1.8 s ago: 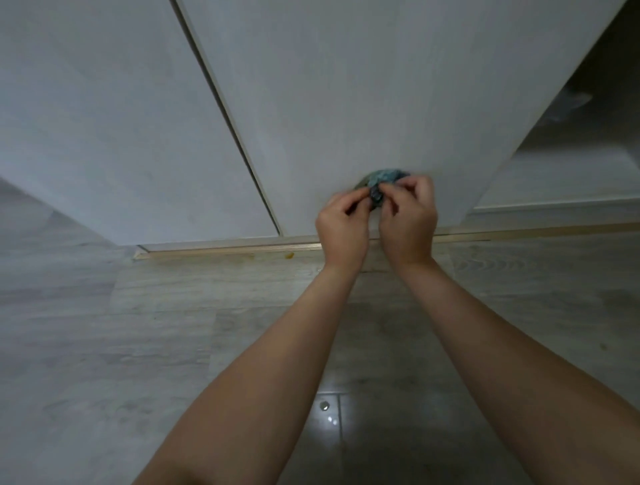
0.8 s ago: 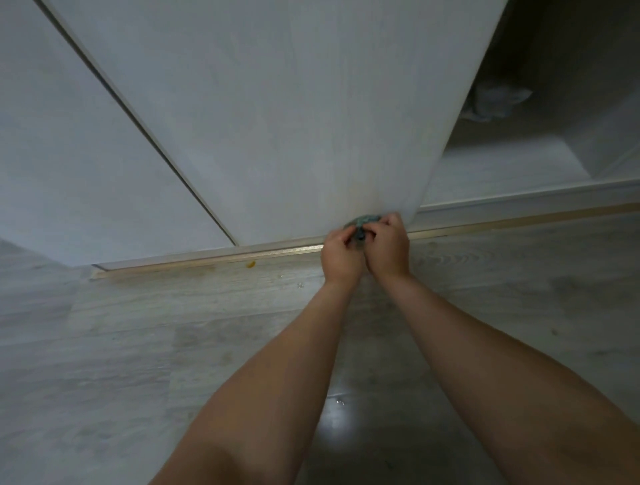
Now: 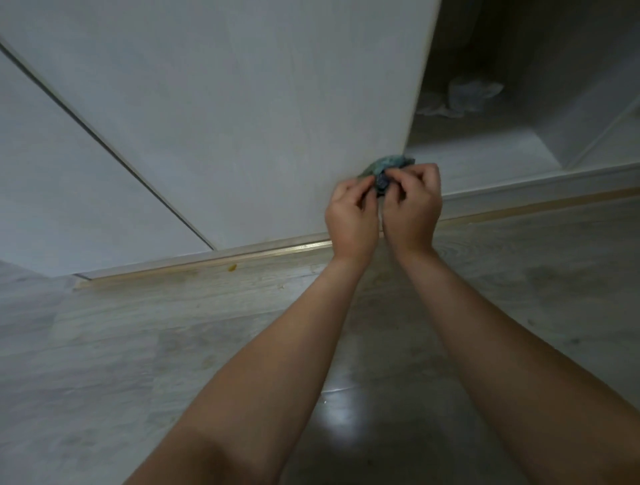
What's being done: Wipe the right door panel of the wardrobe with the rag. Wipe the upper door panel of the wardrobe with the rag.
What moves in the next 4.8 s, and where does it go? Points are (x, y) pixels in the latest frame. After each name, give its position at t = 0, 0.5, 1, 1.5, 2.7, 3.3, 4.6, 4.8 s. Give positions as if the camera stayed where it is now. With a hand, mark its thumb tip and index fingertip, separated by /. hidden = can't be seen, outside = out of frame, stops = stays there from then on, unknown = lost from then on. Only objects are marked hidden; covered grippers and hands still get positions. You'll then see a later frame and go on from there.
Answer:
blue-green rag: (385, 171) (382, 226) (495, 165) hidden hidden hidden hidden hidden
left hand: (368, 192)/(370, 180) (365, 227)/(371, 218) (400, 166)/(412, 147) unknown
right hand: (398, 183)/(393, 174) (403, 228)/(394, 219) (583, 187)/(577, 162) unknown

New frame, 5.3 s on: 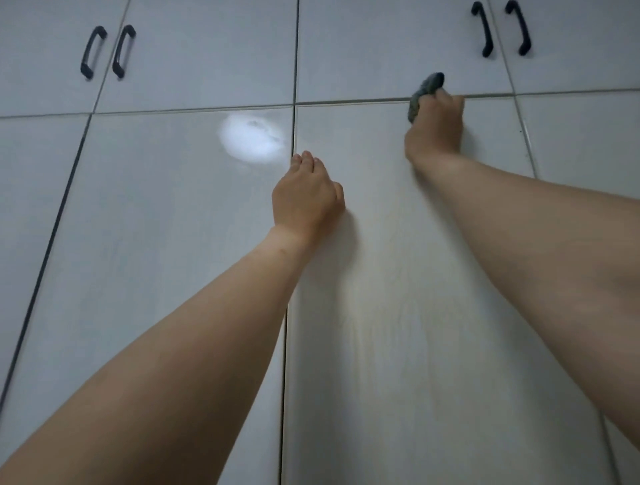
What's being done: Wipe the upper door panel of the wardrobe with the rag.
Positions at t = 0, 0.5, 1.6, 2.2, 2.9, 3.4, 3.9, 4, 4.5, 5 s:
blue-green rag: (425, 93) (505, 96) (300, 115) (306, 165) (467, 166) (448, 164) (312, 154) (303, 173) (350, 200) (507, 190)
left hand: (320, 181)/(311, 164) (321, 185)/(309, 172) (296, 209)/(289, 181) (296, 206)/(288, 175) (345, 221)/(324, 183) (311, 236)/(291, 199) (283, 251)/(284, 216) (283, 249)/(282, 215) (293, 257)/(284, 218) (371, 268)/(354, 227)
right hand: (429, 121)/(428, 101) (503, 125)/(532, 87) (319, 134)/(299, 99) (329, 187)/(304, 157) (475, 200)/(472, 158) (468, 189)/(457, 148) (319, 163)/(313, 148) (302, 183)/(308, 175) (365, 218)/(355, 202) (505, 206)/(496, 199)

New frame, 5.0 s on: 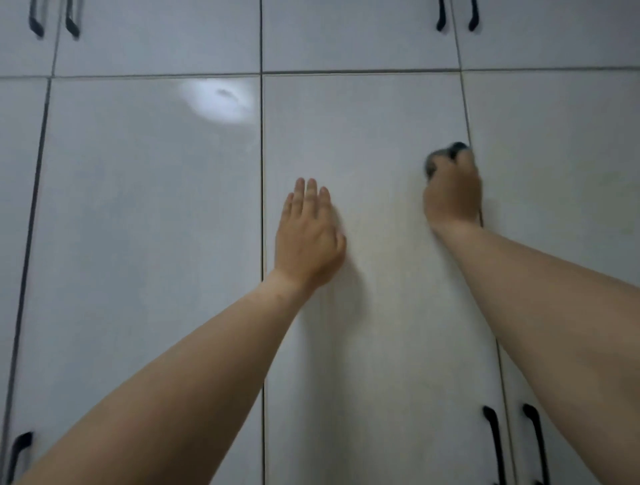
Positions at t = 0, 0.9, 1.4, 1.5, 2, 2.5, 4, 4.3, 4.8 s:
blue-green rag: (444, 159) (409, 186) (263, 205) (268, 223) (380, 202) (361, 228) (282, 220) (274, 323) (384, 256)
left hand: (331, 227)/(318, 192) (269, 257)/(255, 219) (255, 262)/(248, 227) (253, 267)/(248, 229) (275, 276)/(262, 228) (303, 278)/(283, 238) (245, 327)/(236, 282) (251, 326)/(236, 283) (295, 343)/(280, 296)
right hand: (442, 173)/(436, 167) (404, 214)/(404, 182) (276, 227)/(264, 209) (284, 250)/(268, 235) (389, 223)/(379, 197) (371, 259)/(354, 231) (278, 235)/(276, 226) (280, 338)/(273, 332) (390, 267)/(384, 251)

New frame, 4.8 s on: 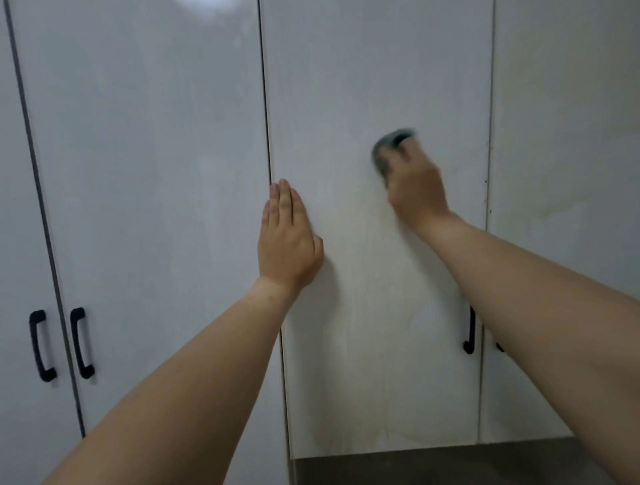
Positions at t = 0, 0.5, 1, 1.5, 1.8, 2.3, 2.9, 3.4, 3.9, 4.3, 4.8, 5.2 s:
blue-green rag: (390, 150) (445, 172) (467, 205) (466, 182) (350, 225) (309, 154) (300, 254) (388, 258) (477, 237) (389, 252) (295, 232) (333, 252)
left hand: (305, 233)/(288, 191) (343, 227)/(330, 188) (350, 228)/(332, 188) (314, 250)/(297, 205) (284, 277)/(271, 234) (275, 275)/(270, 235) (279, 273)/(269, 236) (336, 304)/(319, 260) (372, 305)/(342, 262) (305, 322)/(285, 276) (270, 325)/(269, 286) (275, 332)/(269, 288)
right hand: (396, 161)/(391, 145) (445, 179)/(447, 174) (476, 218)/(474, 209) (467, 194)/(472, 179) (361, 229)/(357, 229) (313, 165)/(311, 158) (314, 260)/(304, 253) (396, 265)/(393, 261) (480, 251)/(482, 243) (398, 264)/(396, 256) (302, 246)/(296, 239) (336, 263)/(332, 257)

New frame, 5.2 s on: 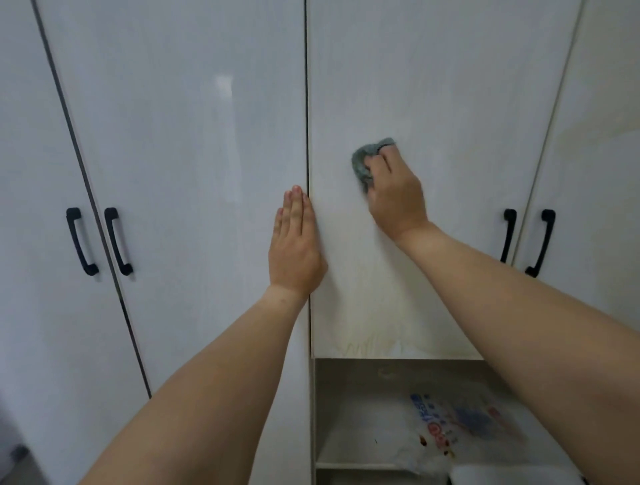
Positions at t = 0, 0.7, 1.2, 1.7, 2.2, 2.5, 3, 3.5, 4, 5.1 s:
blue-green rag: (369, 161) (428, 248) (491, 201) (513, 263) (413, 176) (413, 78) (326, 217) (377, 232) (398, 275) (500, 288)
left hand: (305, 241)/(300, 197) (361, 250)/(354, 204) (423, 255)/(421, 204) (434, 253)/(431, 205) (366, 235)/(356, 184) (335, 221)/(322, 181) (300, 286)/(282, 248) (341, 316)/(320, 267) (349, 311)/(330, 266) (432, 304)/(407, 255)
right hand: (371, 174)/(368, 167) (440, 252)/(436, 252) (499, 217)/(496, 211) (525, 277)/(515, 267) (418, 194)/(415, 183) (415, 104)/(412, 85) (332, 232)/(330, 226) (379, 245)/(378, 239) (403, 284)/(402, 280) (504, 297)/(498, 295)

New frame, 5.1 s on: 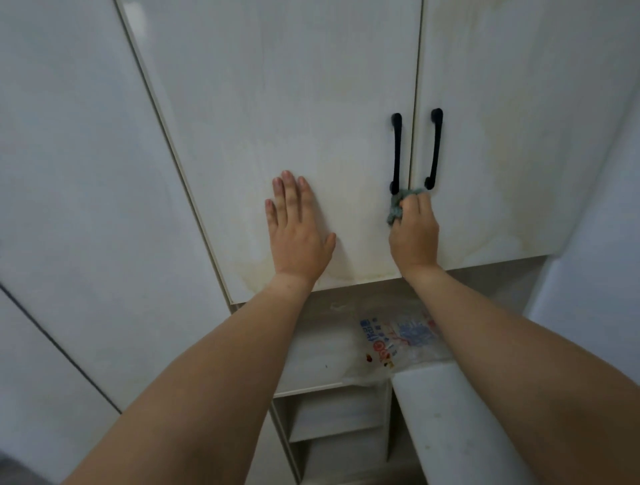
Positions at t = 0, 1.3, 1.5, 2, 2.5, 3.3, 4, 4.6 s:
blue-green rag: (401, 203) (232, 241) (253, 255) (271, 228) (286, 212) (326, 279) (360, 270) (399, 238)
left hand: (332, 231)/(296, 182) (221, 260)/(223, 247) (237, 267)/(241, 259) (256, 244)/(258, 231) (270, 226)/(272, 216) (312, 284)/(315, 279) (348, 278)/(352, 271) (385, 249)/(388, 244)
right hand: (406, 213)/(400, 211) (236, 251)/(234, 246) (256, 260)/(255, 261) (275, 240)/(271, 232) (291, 227)/(285, 216) (325, 288)/(323, 288) (360, 282)/(356, 278) (397, 250)/(395, 246)

